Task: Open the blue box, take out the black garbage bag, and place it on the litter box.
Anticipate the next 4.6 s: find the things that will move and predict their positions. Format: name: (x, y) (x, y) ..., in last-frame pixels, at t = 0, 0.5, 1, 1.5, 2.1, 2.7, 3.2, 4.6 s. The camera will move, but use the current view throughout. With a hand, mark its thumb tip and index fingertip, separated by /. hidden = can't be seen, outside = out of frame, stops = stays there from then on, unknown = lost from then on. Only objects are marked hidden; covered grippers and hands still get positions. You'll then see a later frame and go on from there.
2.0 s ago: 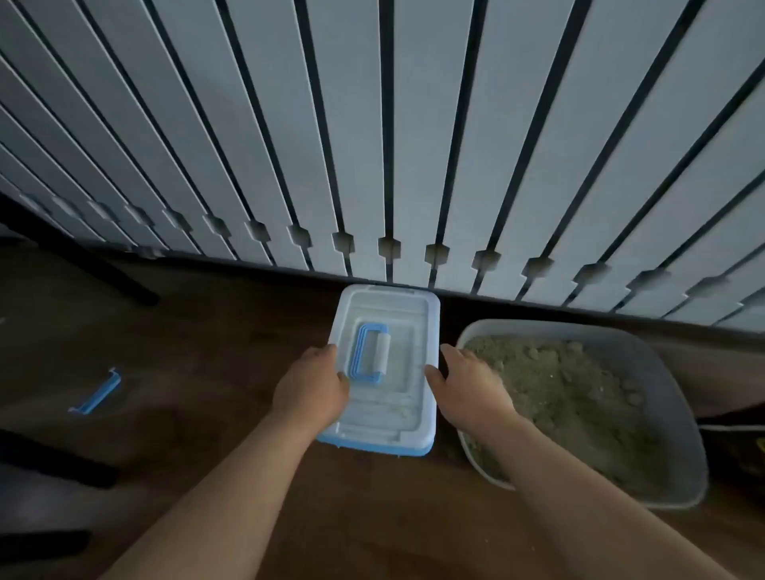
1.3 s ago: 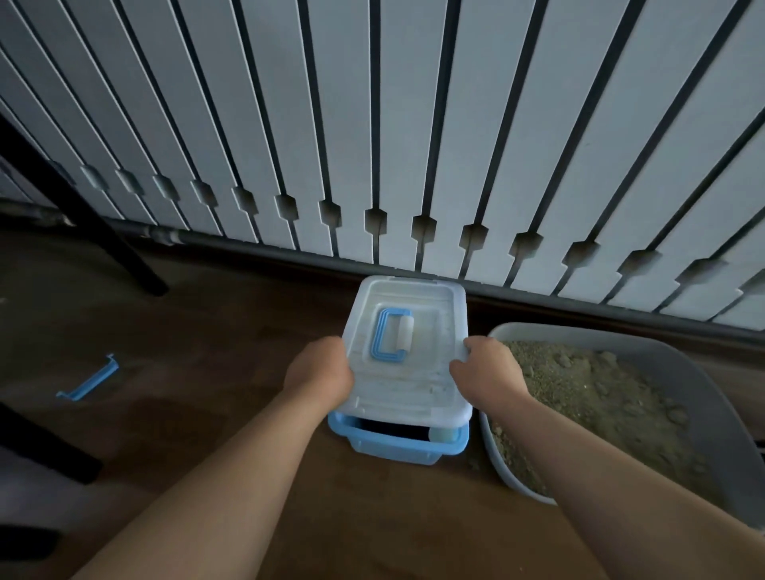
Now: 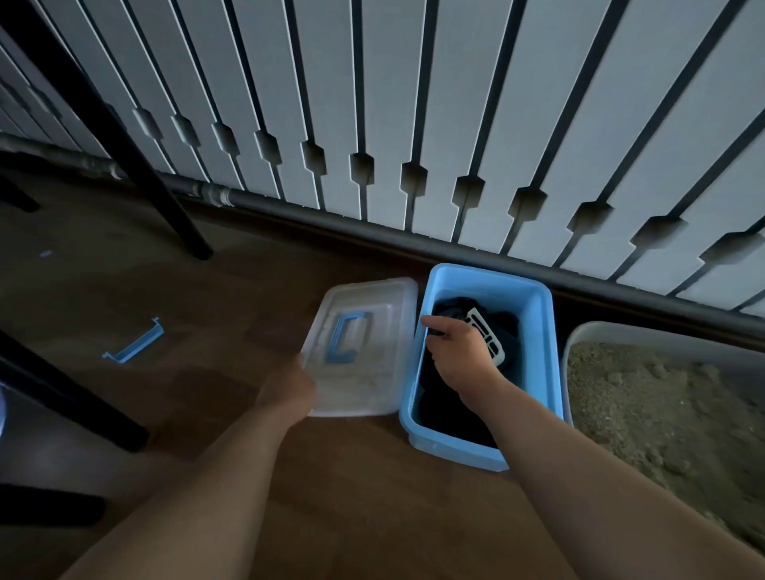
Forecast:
white slotted litter scoop: (485, 338) (483, 365) (511, 349) (678, 355) (637, 422) (705, 474) stops
black garbage bag: (452, 395) (452, 395) (452, 395) (452, 395) (476, 379) (560, 306) (559, 326) (643, 320)
left hand: (301, 374)/(301, 352) (422, 346)/(420, 321) (418, 364)/(426, 345) (487, 359)/(486, 340) (489, 382)/(482, 361) (540, 277)/(580, 249) (533, 257)/(531, 241) (611, 226)/(615, 248)
right hand: (437, 341)/(423, 318) (501, 379)/(497, 382) (537, 378)/(524, 363) (661, 387)/(718, 407) (643, 471)/(634, 484) (596, 330)/(601, 300) (652, 306)/(663, 302) (745, 341)/(730, 321)

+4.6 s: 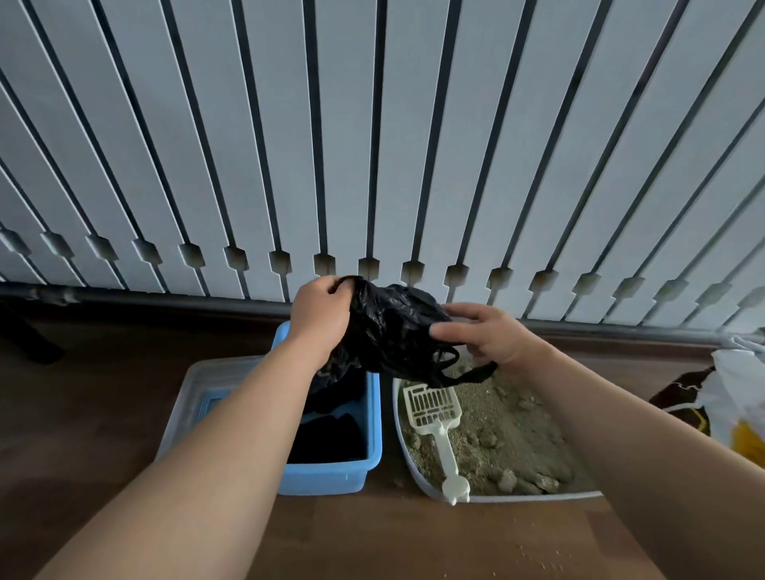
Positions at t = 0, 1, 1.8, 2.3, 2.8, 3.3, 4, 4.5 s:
black garbage bag: (388, 332) (359, 352) (395, 380) (464, 422) (488, 431) (537, 455) (507, 435) (490, 456)
left hand: (350, 274)/(361, 287) (317, 318)/(336, 290) (369, 291)/(358, 290) (438, 336)/(441, 346) (503, 344)/(483, 356) (477, 336)/(472, 368) (445, 409)/(446, 401) (411, 443)/(424, 443)
right hand: (431, 332)/(432, 322) (430, 346)/(425, 342) (463, 344)/(443, 336) (495, 378)/(517, 390) (544, 374)/(525, 367) (547, 416)/(541, 412) (529, 419)/(519, 396) (538, 431)/(533, 435)

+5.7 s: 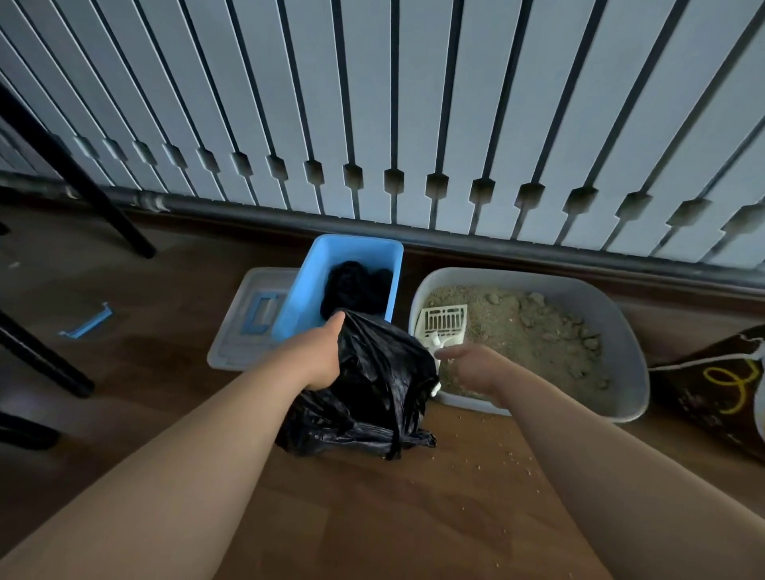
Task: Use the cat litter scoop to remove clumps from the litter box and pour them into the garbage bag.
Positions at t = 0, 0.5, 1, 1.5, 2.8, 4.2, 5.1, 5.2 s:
white slotted litter scoop: (440, 335) (467, 331) (570, 340) (535, 365) (506, 340) (494, 341) (432, 408) (423, 413)
black garbage bag: (365, 389) (402, 396) (442, 413) (439, 408) (442, 409) (430, 416) (388, 441) (384, 448)
left hand: (314, 358)/(338, 302) (376, 359)/(407, 305) (406, 360)/(417, 337) (399, 354)/(402, 348) (411, 362)/(416, 357) (405, 391)/(395, 334) (406, 404)/(423, 349) (387, 410)/(401, 357)
right hand: (455, 369)/(435, 355) (490, 360)/(480, 347) (619, 359)/(618, 364) (576, 367)/(576, 372) (535, 370)/(541, 363) (548, 379)/(549, 370) (461, 428)/(462, 420) (453, 431)/(456, 424)

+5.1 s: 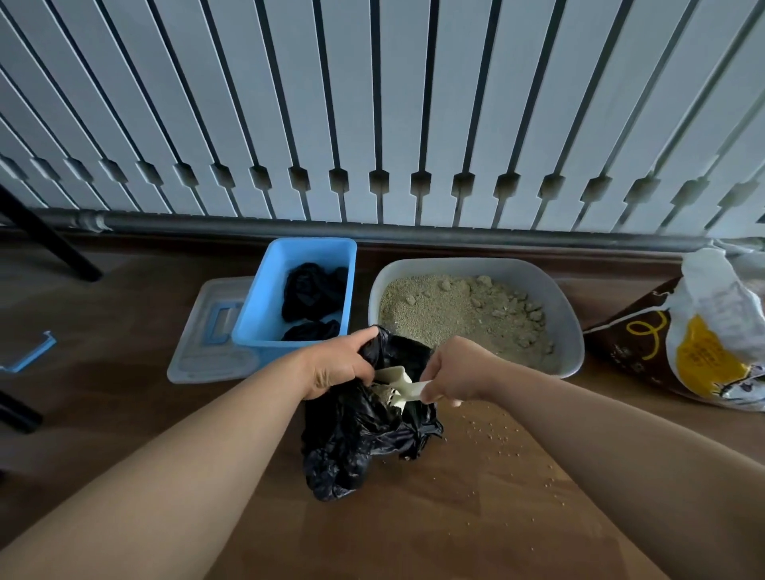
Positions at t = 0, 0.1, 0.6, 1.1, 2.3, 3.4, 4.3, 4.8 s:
white slotted litter scoop: (396, 387) (387, 394) (390, 403) (428, 372) (476, 352) (461, 344) stops
black garbage bag: (355, 421) (353, 429) (338, 429) (362, 435) (381, 423) (381, 420) (373, 431) (368, 433)
left hand: (368, 383)/(381, 333) (351, 392)/(362, 343) (313, 420)/(316, 354) (349, 395)/(359, 352) (363, 371)/(366, 335) (360, 373)/(360, 331) (344, 405)/(349, 352) (336, 414)/(334, 354)
right hand: (420, 397)/(421, 391) (413, 401)/(416, 396) (428, 386)/(418, 393) (476, 353)/(475, 352) (503, 355)/(500, 351) (487, 374)/(490, 371) (482, 373)/(482, 376) (479, 374)/(478, 382)

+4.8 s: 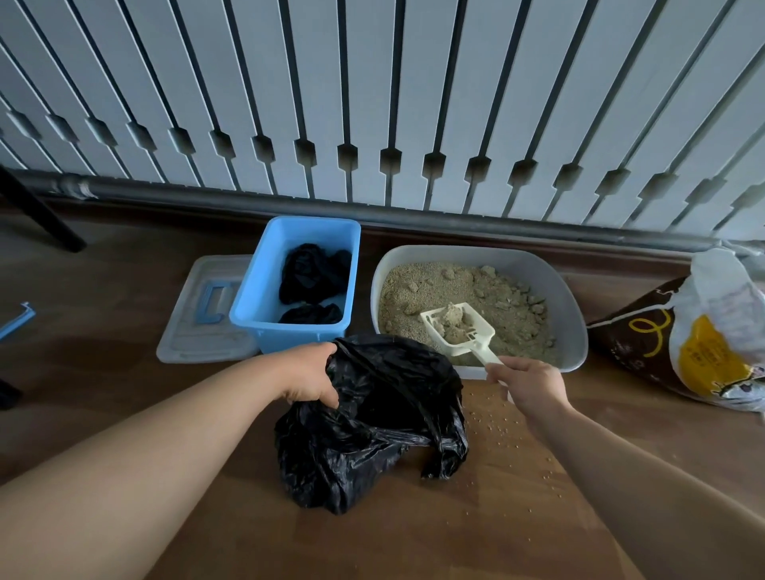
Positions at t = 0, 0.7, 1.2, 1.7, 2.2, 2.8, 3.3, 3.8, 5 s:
white slotted litter scoop: (463, 332) (396, 384) (375, 403) (440, 318) (452, 340) (422, 324) (421, 315) (441, 311) (420, 332)
black garbage bag: (371, 421) (352, 442) (335, 450) (357, 428) (361, 427) (362, 423) (365, 423) (363, 425) (357, 426)
left hand: (339, 402)/(337, 339) (341, 402)/(329, 338) (322, 423)/(319, 353) (346, 385)/(332, 347) (347, 364)/(342, 337) (344, 363)/(348, 331) (343, 362)/(349, 332) (343, 367)/(350, 337) (332, 391)/(330, 336)
right hand: (485, 366)/(485, 374) (456, 413)/(452, 401) (429, 396)/(423, 402) (491, 332)/(490, 334) (481, 339)/(482, 346) (435, 339)/(434, 342) (437, 331)/(439, 341) (464, 338)/(460, 340) (465, 364)/(464, 361)

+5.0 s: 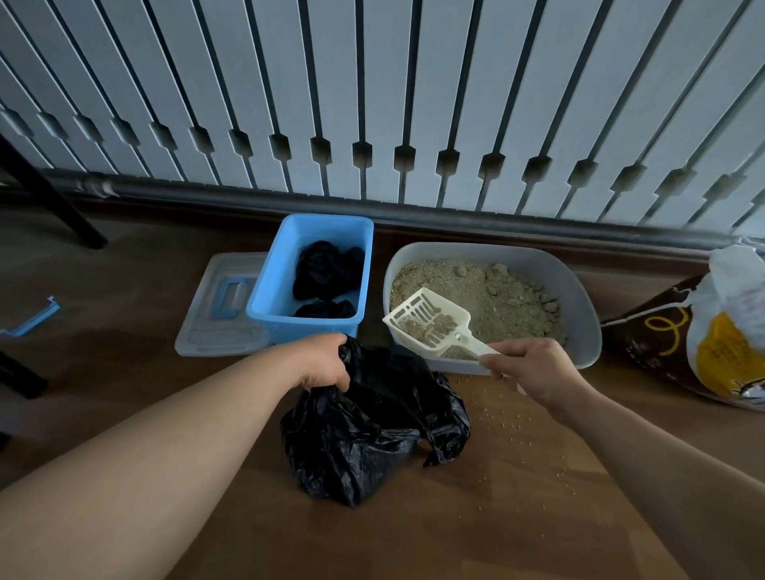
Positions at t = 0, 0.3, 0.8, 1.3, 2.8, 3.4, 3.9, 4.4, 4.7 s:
white slotted litter scoop: (434, 325) (405, 373) (389, 361) (443, 329) (434, 282) (457, 315) (431, 320) (384, 396) (390, 374)
black garbage bag: (371, 419) (365, 430) (362, 429) (369, 417) (382, 420) (373, 414) (369, 416) (348, 432) (354, 430)
left hand: (347, 383)/(344, 330) (352, 385)/(343, 333) (347, 385)/(343, 338) (362, 367)/(360, 321) (392, 347)/(390, 315) (362, 362)/(384, 340) (347, 366)/(357, 336) (355, 372)/(354, 342) (351, 370)/(351, 324)
right hand: (479, 358)/(478, 355) (456, 390)/(450, 383) (440, 367)/(432, 361) (475, 341)/(482, 350) (455, 320)/(454, 304) (492, 351)/(482, 336) (485, 353)/(472, 336) (427, 395)/(404, 386) (438, 370)/(414, 359)

